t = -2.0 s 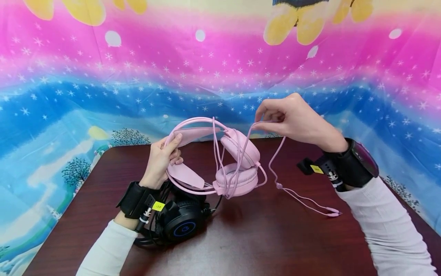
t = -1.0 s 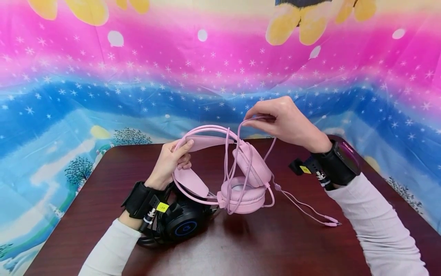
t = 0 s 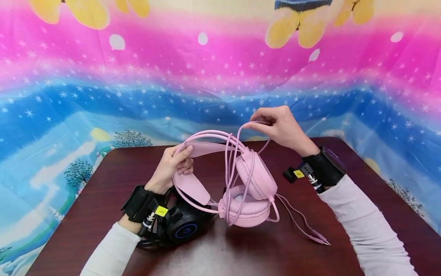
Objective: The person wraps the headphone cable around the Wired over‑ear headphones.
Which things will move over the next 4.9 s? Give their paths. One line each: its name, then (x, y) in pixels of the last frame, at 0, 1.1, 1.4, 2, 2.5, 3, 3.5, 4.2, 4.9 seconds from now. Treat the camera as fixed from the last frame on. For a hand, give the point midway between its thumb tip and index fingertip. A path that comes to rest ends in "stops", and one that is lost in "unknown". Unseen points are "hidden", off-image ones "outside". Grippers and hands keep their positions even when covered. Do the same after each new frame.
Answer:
pink wired over-ear headphones: (231, 179) (227, 169) (229, 168) (222, 157) (216, 148) (208, 143) (204, 140) (203, 140) (195, 137)
left hand: (191, 152) (182, 145) (184, 145) (179, 139) (170, 138) (161, 137) (159, 135) (158, 138) (149, 137)
right hand: (246, 127) (245, 141) unknown

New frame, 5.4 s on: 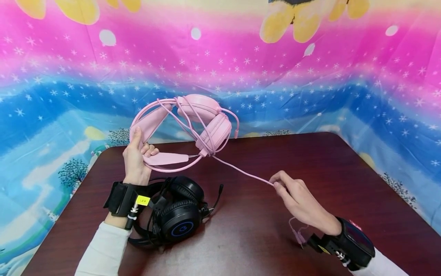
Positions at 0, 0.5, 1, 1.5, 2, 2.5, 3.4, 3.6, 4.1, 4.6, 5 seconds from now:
pink wired over-ear headphones: (185, 133) (182, 132) (186, 135) (191, 137) (195, 141) (198, 143) (211, 150) (211, 152) (213, 157) (216, 160) (219, 165)
left hand: (138, 135) (136, 135) (141, 136) (147, 135) (152, 137) (157, 137) (170, 138) (174, 137) (179, 141) (181, 142) (186, 142)
right hand: (272, 185) (268, 200) (263, 202) (255, 218) (245, 197) (239, 185) (233, 147) (234, 141) (237, 135) (237, 125) (240, 120)

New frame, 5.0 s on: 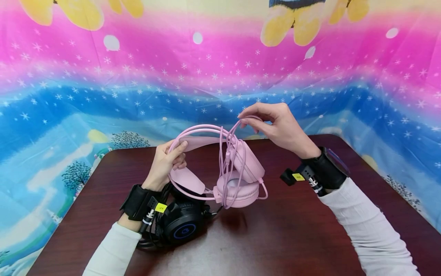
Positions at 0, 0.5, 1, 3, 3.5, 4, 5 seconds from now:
pink wired over-ear headphones: (220, 166) (225, 173) (227, 177) (226, 158) (224, 155) (226, 155) hidden
left hand: (188, 145) (193, 148) (190, 151) (179, 141) (177, 142) (183, 145) unknown

